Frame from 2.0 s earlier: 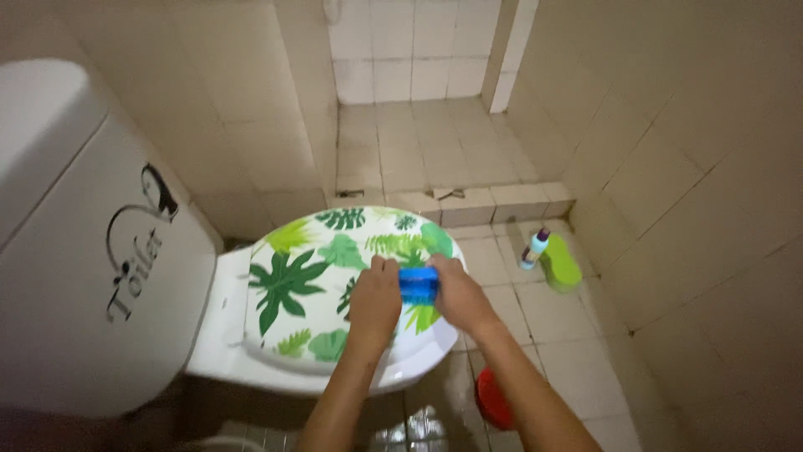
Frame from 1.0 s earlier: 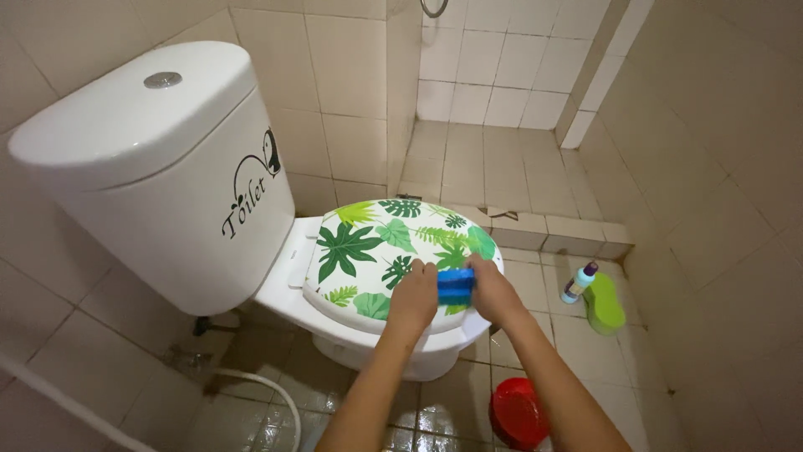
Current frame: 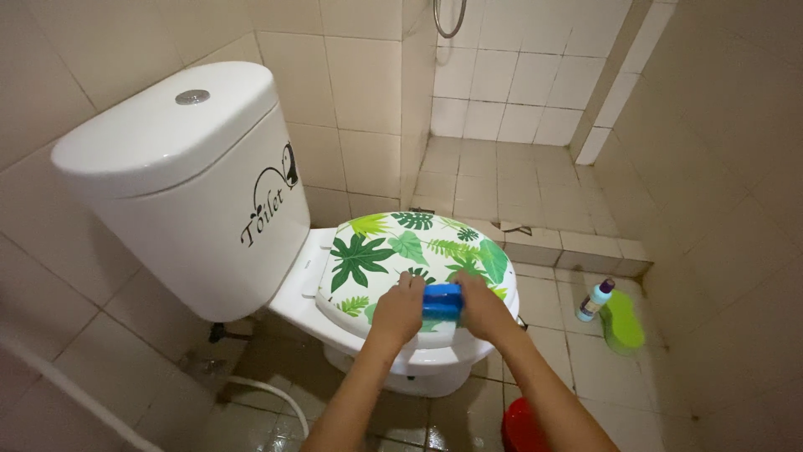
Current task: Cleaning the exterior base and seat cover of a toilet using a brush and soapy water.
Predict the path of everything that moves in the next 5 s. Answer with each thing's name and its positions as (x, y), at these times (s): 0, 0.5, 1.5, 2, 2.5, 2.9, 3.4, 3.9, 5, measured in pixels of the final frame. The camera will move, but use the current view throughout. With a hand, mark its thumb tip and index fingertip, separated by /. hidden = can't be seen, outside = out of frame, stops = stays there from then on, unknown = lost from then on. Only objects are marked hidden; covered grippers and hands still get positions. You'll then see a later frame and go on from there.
blue scrub brush: (442, 301) (440, 302) (438, 303) (437, 310) (428, 301) (424, 297) (419, 295) (414, 285) (397, 269)
left hand: (414, 304)/(418, 288) (413, 304)/(416, 291) (411, 305)/(414, 287) (409, 314)/(412, 298) (401, 301)/(404, 288) (398, 296)/(399, 285) (393, 295)/(395, 283) (388, 284)/(390, 275) (383, 286)/(378, 251)
right hand: (464, 311)/(455, 287) (462, 305)/(451, 286) (461, 307)/(451, 289) (460, 310)/(449, 294) (448, 303)/(437, 286) (445, 298)/(435, 282) (437, 297)/(429, 279) (424, 302)/(421, 270) (407, 287)/(405, 252)

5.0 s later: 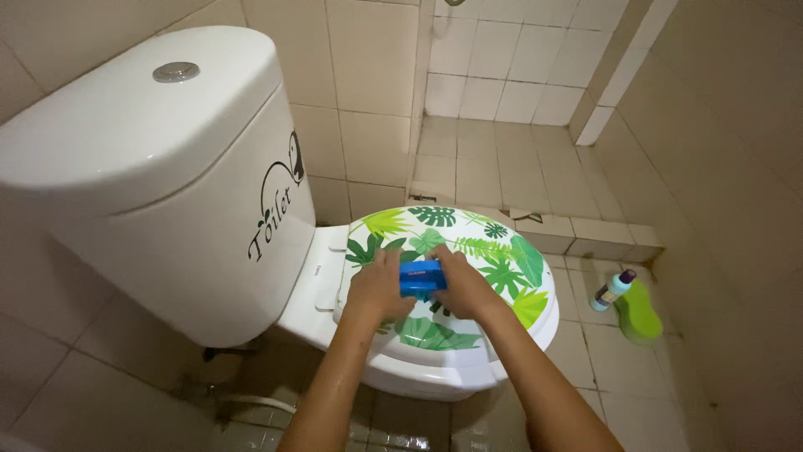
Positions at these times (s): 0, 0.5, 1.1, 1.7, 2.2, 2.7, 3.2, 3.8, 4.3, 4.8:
blue scrub brush: (422, 277) (417, 282) (432, 279) (509, 318) (524, 327) (529, 332) (526, 330) (511, 338) (508, 342) (502, 346)
left hand: (406, 297)/(397, 256) (392, 295)/(392, 267) (412, 302)/(403, 272) (476, 340)/(470, 310) (494, 352)/(493, 316) (495, 352)/(498, 318) (495, 350)/(501, 316) (483, 361)/(490, 331) (480, 367)/(490, 325) (472, 367)/(485, 326)
right hand: (434, 298)/(430, 258) (433, 302)/(428, 265) (452, 292)/(444, 262) (523, 341)/(525, 300) (546, 351)/(546, 302) (548, 355)/(545, 315) (547, 349)/(546, 315) (537, 354)/(537, 316) (534, 359)/(536, 329) (529, 365)/(529, 336)

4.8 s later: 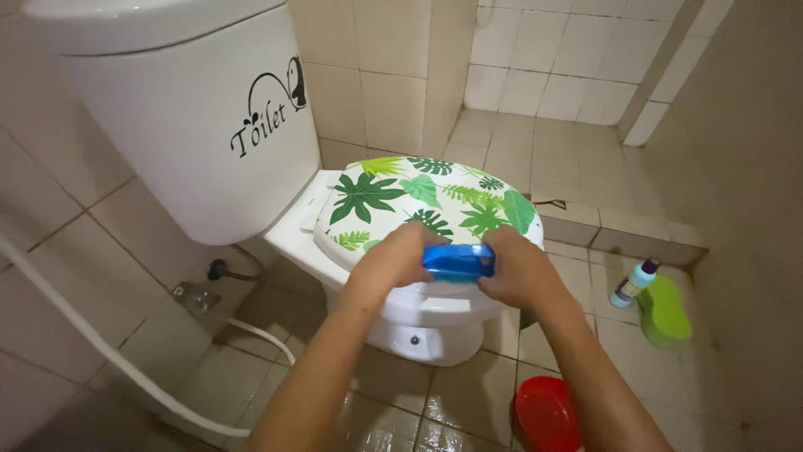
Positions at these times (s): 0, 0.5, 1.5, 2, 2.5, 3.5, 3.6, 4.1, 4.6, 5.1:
blue scrub brush: (458, 262) (468, 264) (590, 319) (608, 377) (577, 416) (603, 379) (624, 360) (591, 265) (577, 250) (543, 229)
left hand: (426, 281)/(444, 243) (436, 287)/(454, 243) (556, 324)/(567, 307) (577, 379)/(587, 361) (558, 421)/(565, 412) (574, 376)/(576, 360) (584, 349)/(594, 338) (562, 238)/(571, 240) (538, 230)/(552, 225) (501, 222)/(518, 203)
right hand: (482, 282)/(486, 254) (492, 284)/(492, 253) (600, 344)/(629, 335) (646, 405)/(643, 386) (612, 430)/(602, 418) (629, 402)/(632, 388) (639, 386)/(640, 366) (596, 295)/(623, 291) (586, 276)/(607, 271) (555, 247)/(559, 221)

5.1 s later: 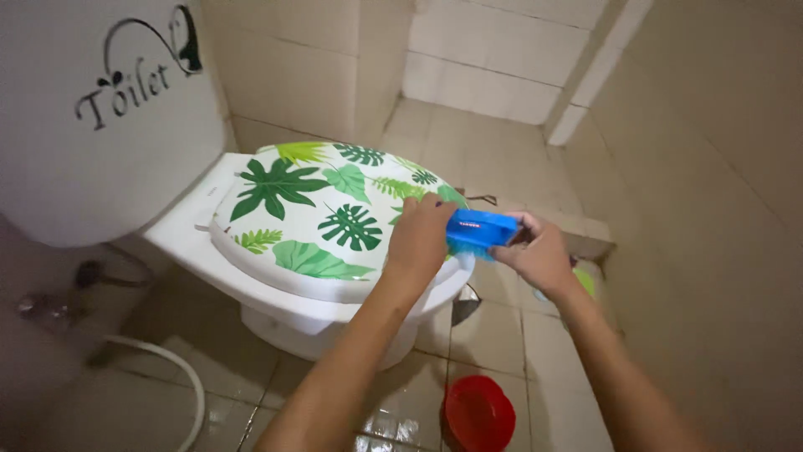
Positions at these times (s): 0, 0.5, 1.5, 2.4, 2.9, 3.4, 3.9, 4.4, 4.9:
blue scrub brush: (481, 232) (465, 220) (496, 221) (507, 249) (512, 261) (516, 274) (484, 275) (470, 298) (466, 295)
left hand: (436, 226)/(454, 205) (448, 239)/(447, 211) (468, 238)/(468, 217) (476, 238)/(486, 226) (483, 249)/(488, 246) (500, 280)/(507, 268) (519, 302)/(522, 298) (522, 332)/(516, 321) (496, 321)/(491, 313)
right hand: (493, 251)/(498, 223) (485, 227)/(488, 178) (513, 237)/(523, 191) (514, 267)/(539, 225) (505, 275)/(529, 248) (494, 284)/(513, 260) (486, 309)/(495, 279) (474, 319)/(465, 310) (482, 295)/(480, 303)

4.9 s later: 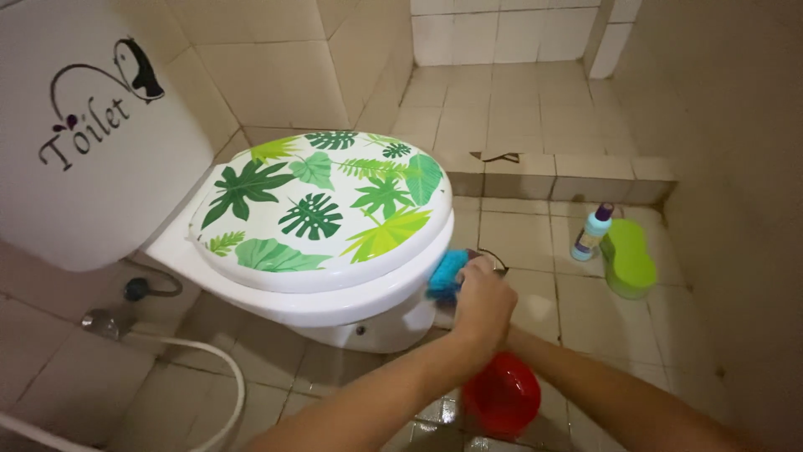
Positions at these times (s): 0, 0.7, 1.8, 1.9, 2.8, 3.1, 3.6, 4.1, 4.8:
blue scrub brush: (452, 275) (435, 290) (466, 269) (477, 261) (460, 279) (459, 282) (452, 280) (447, 289) (426, 322)
left hand: (485, 301)/(480, 292) (442, 300)/(451, 295) (491, 301)/(484, 283) (497, 300)/(486, 282) (464, 323)/(460, 318) (455, 325)/(455, 326) (450, 326)/(452, 326) (445, 336)/(447, 336) (425, 362)/(425, 351)
right hand: (471, 273)/(470, 282) (457, 284)/(458, 288) (478, 286)/(477, 273) (485, 274)/(488, 259) (490, 273)/(488, 265) (480, 284)/(477, 280) (475, 279)/(476, 283) (462, 287)/(467, 287) (437, 314)/(443, 326)

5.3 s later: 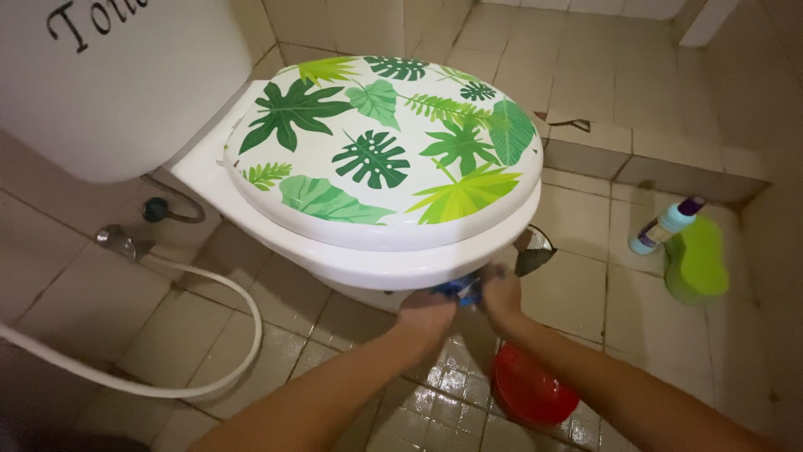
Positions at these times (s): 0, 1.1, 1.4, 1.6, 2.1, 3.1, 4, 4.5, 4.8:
blue scrub brush: (460, 290) (463, 286) (452, 282) (454, 287) (455, 289) (452, 303) (447, 317) (427, 306) (428, 313)
left hand: (438, 321)/(439, 318) (436, 310)/(433, 305) (444, 318)/(438, 307) (435, 314)/(434, 310) (438, 293)/(434, 295) (459, 320)/(455, 330) (456, 323)/(452, 330) (414, 308)/(412, 306) (404, 309)/(404, 303)
right hand: (488, 258)/(479, 277) (482, 278)/(481, 296) (479, 277)/(482, 284) (479, 276)/(477, 288) (472, 270)/(474, 281) (476, 294)/(474, 304) (469, 334)/(467, 333) (436, 321)/(435, 329) (432, 331)/(426, 343)

